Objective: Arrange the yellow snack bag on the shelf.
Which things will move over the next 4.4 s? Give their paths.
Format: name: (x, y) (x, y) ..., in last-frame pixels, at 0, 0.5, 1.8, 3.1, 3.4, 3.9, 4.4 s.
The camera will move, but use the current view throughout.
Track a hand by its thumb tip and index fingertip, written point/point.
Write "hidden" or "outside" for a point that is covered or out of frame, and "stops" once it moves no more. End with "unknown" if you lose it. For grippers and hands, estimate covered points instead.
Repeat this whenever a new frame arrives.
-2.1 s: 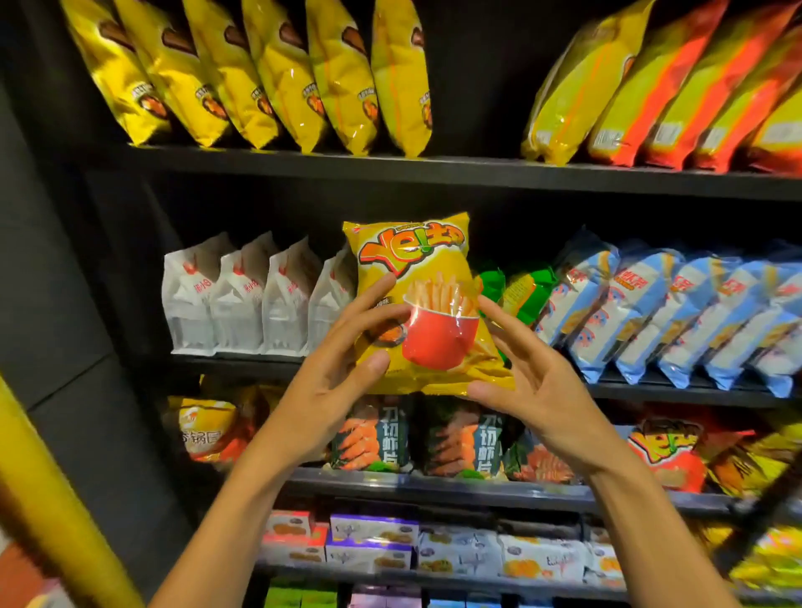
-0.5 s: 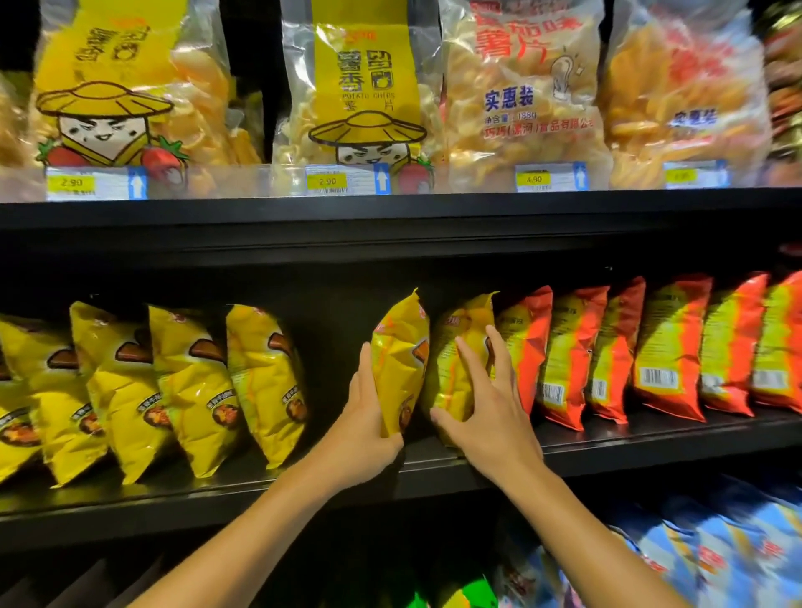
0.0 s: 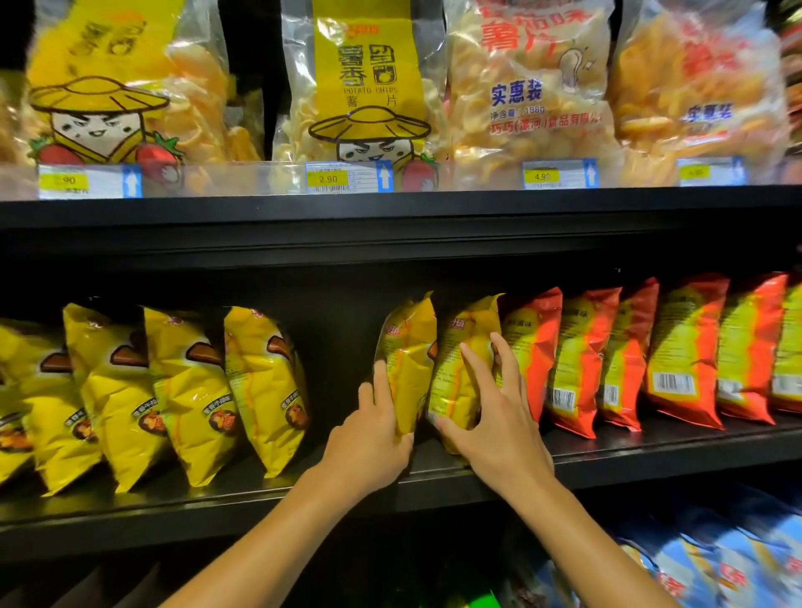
yellow potato snack bag: (407, 364) (390, 367) (390, 367) (390, 367) hidden hidden hidden
yellow potato snack bag: (266, 389) (266, 389) (230, 417) outside hidden hidden hidden
left hand: (418, 429)/(380, 353) (324, 440)/(325, 382) outside/(126, 461) unknown
right hand: (431, 411)/(464, 338) (434, 403)/(445, 350) (250, 560)/(283, 425) outside outside unknown

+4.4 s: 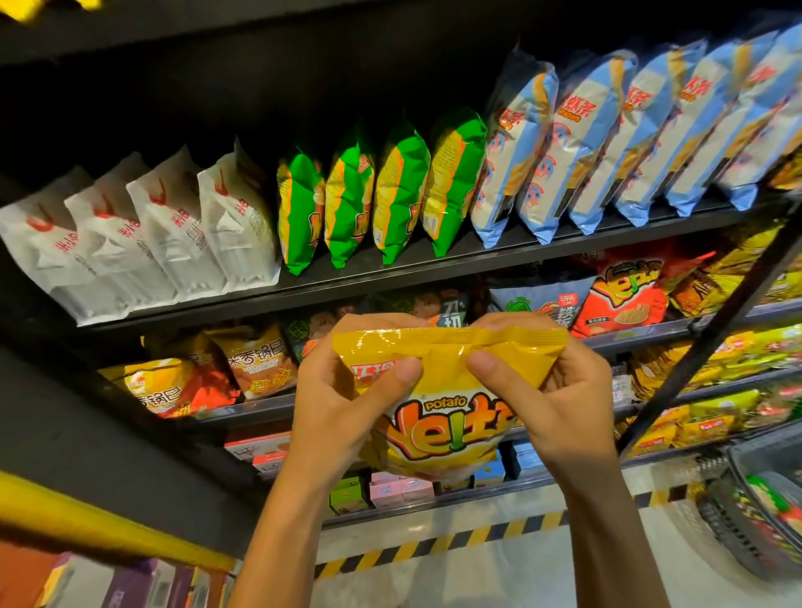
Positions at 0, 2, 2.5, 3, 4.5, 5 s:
yellow potato snack bag: (445, 399) (440, 354) (434, 351) (371, 312) (427, 350) (448, 365)
right hand: (473, 354)/(483, 332) (483, 314)/(463, 324) (480, 320)/(471, 315) (473, 317)/(415, 317) (457, 364)/(468, 316) (488, 349)/(486, 336)

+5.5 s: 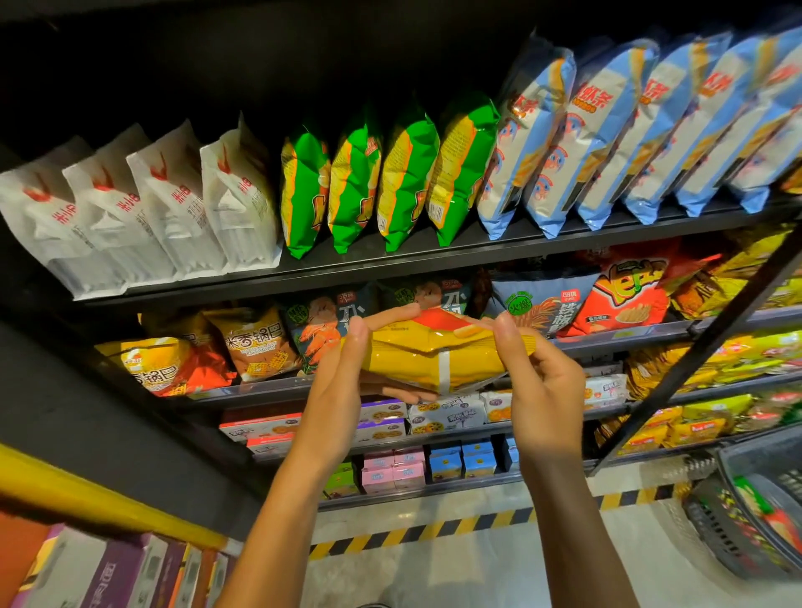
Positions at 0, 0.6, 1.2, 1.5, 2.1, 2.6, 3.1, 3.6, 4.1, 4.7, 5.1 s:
yellow potato snack bag: (441, 351) (426, 293) (340, 27) outside outside outside outside outside stops
left hand: (360, 321)/(411, 312) (393, 338)/(413, 287) (306, 69)/(317, 42) outside outside outside outside outside outside (36, 6)/outside outside
right hand: (505, 328)/(473, 338) (467, 299)/(464, 248) (389, 101)/outside outside outside outside outside outside outside outside outside

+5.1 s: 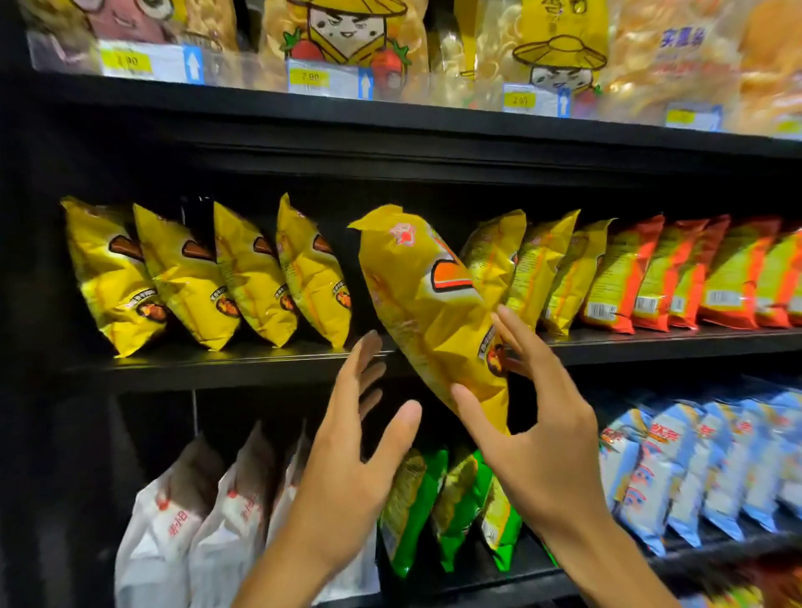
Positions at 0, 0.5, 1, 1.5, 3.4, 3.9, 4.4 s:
yellow potato snack bag: (432, 320) (419, 500) outside outside outside outside outside
left hand: (415, 411)/(383, 336) (429, 535)/(403, 493) outside outside outside outside outside
right hand: (456, 390)/(503, 310) outside/(504, 536) outside/(464, 603) outside outside outside outside

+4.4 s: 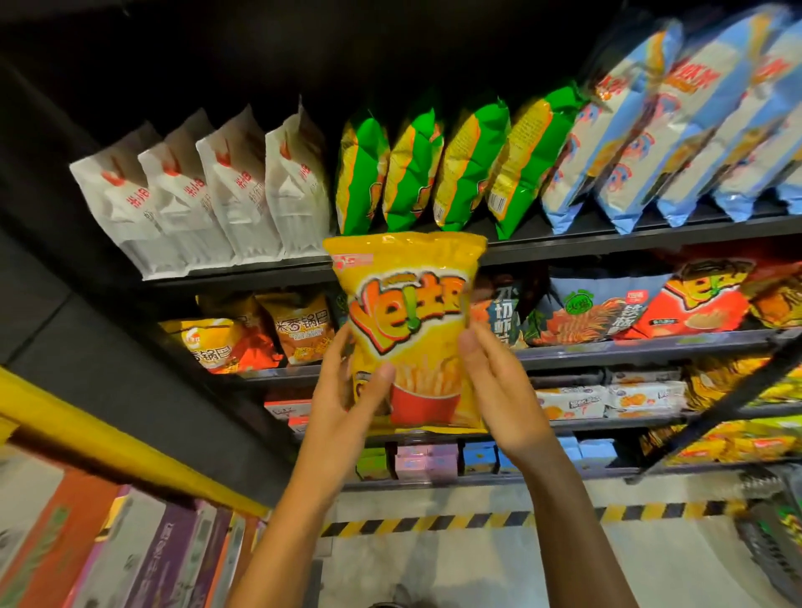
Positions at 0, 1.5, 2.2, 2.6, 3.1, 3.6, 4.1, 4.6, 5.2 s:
yellow potato snack bag: (410, 330) (476, 356) (476, 363) (464, 306) (363, 129) outside outside outside outside
left hand: (387, 368)/(362, 322) (453, 397)/(447, 334) (447, 428)/(436, 349) (436, 420)/(419, 327) (340, 192)/(326, 136) outside outside outside outside
right hand: (458, 333)/(457, 314) (552, 412)/(537, 353) (539, 432)/(534, 354) (543, 370)/(547, 304) (466, 188)/(466, 101) outside outside outside outside

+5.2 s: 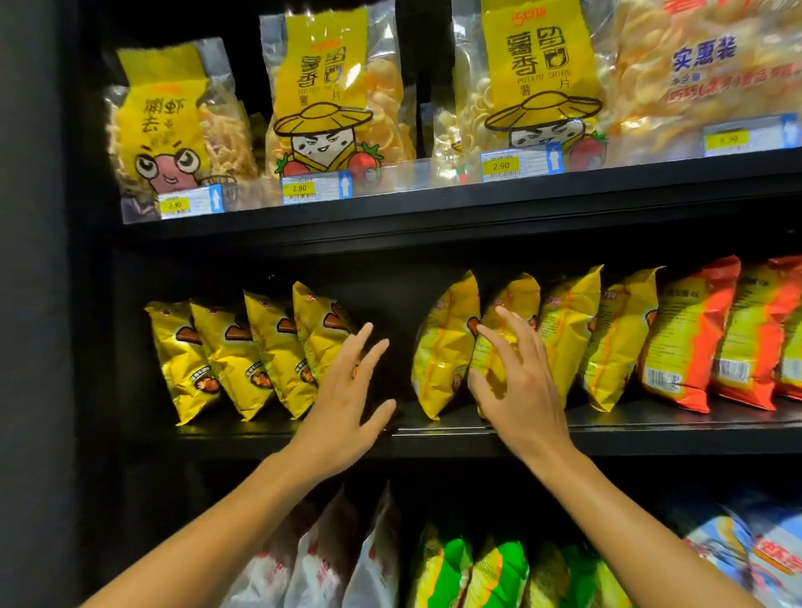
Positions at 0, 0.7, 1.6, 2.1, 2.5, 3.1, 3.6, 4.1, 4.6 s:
yellow potato snack bag: (325, 336) (329, 350) (291, 466) outside outside outside outside outside outside
left hand: (394, 399)/(385, 339) (239, 464)/(258, 428) (320, 564)/(307, 501) outside outside outside outside outside outside
right hand: (474, 373)/(481, 325) (319, 386)/(357, 336) outside/(353, 509) outside outside outside outside outside outside

